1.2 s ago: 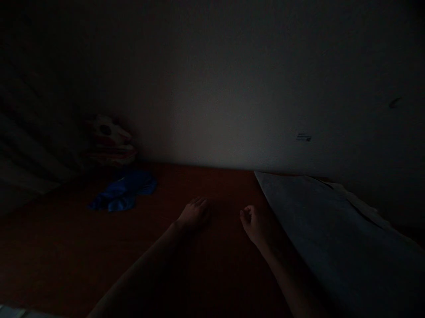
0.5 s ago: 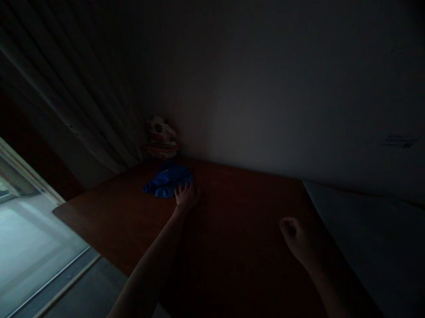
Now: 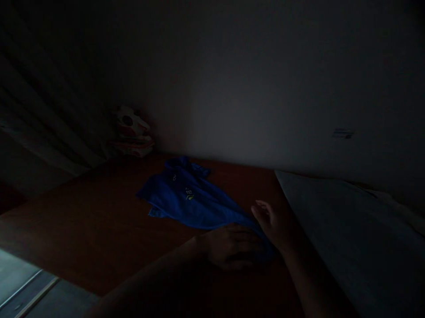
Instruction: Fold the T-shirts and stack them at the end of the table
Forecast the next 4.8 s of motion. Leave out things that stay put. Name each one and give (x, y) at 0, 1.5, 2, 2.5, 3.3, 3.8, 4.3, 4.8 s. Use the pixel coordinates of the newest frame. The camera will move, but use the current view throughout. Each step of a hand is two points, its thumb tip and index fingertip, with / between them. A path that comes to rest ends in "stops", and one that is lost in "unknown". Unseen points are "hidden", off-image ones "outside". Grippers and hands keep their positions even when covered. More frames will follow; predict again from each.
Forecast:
blue marathon T-shirt: (199, 201) (242, 215) (232, 215) (234, 223) (239, 230) (239, 230) (239, 231) (241, 232)
left hand: (250, 263)/(263, 250) (182, 177)/(197, 175) (211, 203)/(205, 195) (199, 181)/(199, 184) (208, 199)/(204, 188) (206, 193)/(206, 189) (209, 197)/(212, 196) (203, 184)/(203, 184)
right hand: (253, 208)/(255, 202) (277, 205)/(260, 207) (251, 215)/(264, 197) (289, 198)/(286, 193) (266, 208)/(269, 206) (274, 210)/(271, 206) (261, 211)/(267, 203) (274, 206)/(276, 203)

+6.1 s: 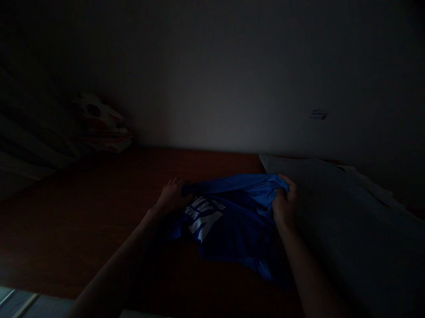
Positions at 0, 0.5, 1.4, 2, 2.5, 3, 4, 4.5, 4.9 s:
blue marathon T-shirt: (229, 220) (224, 218) (241, 222) (238, 224) (237, 222) (240, 215) (231, 219) (230, 215) (219, 195)
left hand: (191, 193)/(190, 183) (181, 172)/(182, 180) (213, 222)/(216, 199) (202, 182)/(205, 182) (208, 213)/(210, 206) (201, 194)/(188, 192) (195, 193)/(195, 188) unknown
right hand: (278, 187)/(280, 177) (269, 181)/(275, 175) (262, 185)/(254, 186) (221, 209)/(221, 198) (247, 189)/(244, 183) (259, 196)/(259, 189) (238, 192)/(241, 190) (245, 193)/(245, 185) (253, 192)/(258, 187)

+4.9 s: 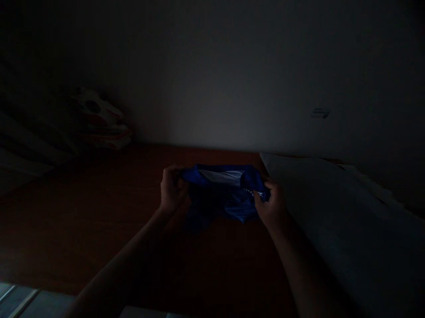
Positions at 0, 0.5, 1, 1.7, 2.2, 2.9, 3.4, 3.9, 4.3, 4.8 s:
blue marathon T-shirt: (219, 193) (219, 200) (221, 214) (222, 218) (221, 212) (222, 213) (215, 208) (218, 208) (219, 209) (218, 212)
left hand: (187, 179)/(181, 169) (199, 197)/(204, 188) (178, 178)/(184, 172) (172, 159)/(176, 153) (186, 207)/(190, 199) (194, 207)/(189, 206) (197, 226)/(199, 227) (185, 258)/(199, 242) (150, 233)/(160, 224) (156, 245)/(161, 241)
right hand: (254, 190)/(258, 185) (239, 202)/(244, 182) (271, 195)/(262, 183) (261, 173)/(262, 161) (246, 216)/(251, 202) (248, 222)/(246, 223) (232, 255)/(226, 243) (252, 248)/(243, 241) (297, 248)/(290, 237) (277, 267)/(274, 257)

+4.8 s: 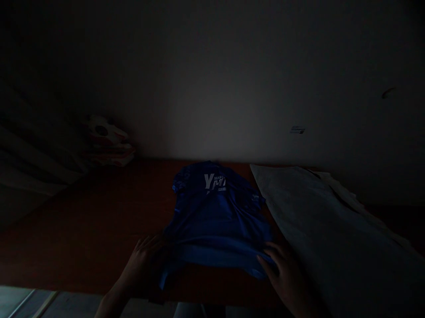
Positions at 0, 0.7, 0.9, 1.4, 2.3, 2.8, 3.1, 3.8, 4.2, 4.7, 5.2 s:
blue marathon T-shirt: (215, 221) (213, 228) (209, 228) (208, 226) (211, 236) (208, 236) (200, 239) (201, 236) stops
left hand: (167, 251)/(170, 247) (174, 205)/(175, 196) (173, 207)/(172, 198) (156, 245)/(161, 229) (150, 231)/(151, 233) (170, 226)/(169, 210) (163, 220)/(163, 210) (199, 200)/(200, 196) stops
right hand: (260, 261)/(260, 254) (250, 195)/(254, 194) (251, 189)/(253, 190) (256, 250)/(251, 239) (273, 246)/(269, 243) (245, 245)/(246, 230) (238, 233)/(238, 225) (248, 186)/(250, 188) (255, 185)/(259, 183) (237, 199)/(237, 200) (226, 184)/(227, 176)

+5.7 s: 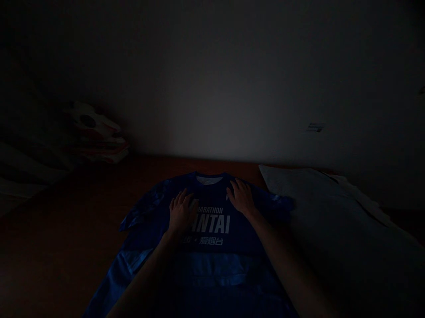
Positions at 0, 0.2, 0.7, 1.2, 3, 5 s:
left hand: (196, 202)/(193, 195) (198, 204)/(193, 194) (200, 206)/(194, 194) (200, 206)/(193, 194) (136, 203)/(131, 208) (148, 203)/(148, 192)
right hand: (227, 189)/(230, 182) (247, 194)/(247, 188) (273, 211)/(279, 212) (282, 208)/(285, 206) (265, 227)/(266, 216) (265, 227)/(266, 216)

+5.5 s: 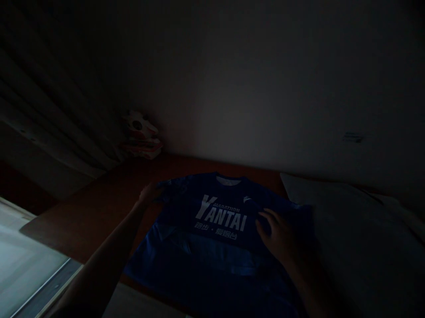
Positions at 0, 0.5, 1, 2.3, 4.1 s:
left hand: (165, 188)/(163, 189) (189, 192)/(190, 183) (179, 214)/(181, 199) (182, 213)/(184, 211) (247, 205)/(248, 204)
right hand: (259, 221)/(260, 214) (253, 223)/(249, 220) (226, 208)/(224, 209) (216, 194)/(215, 191) (295, 206)/(300, 209)

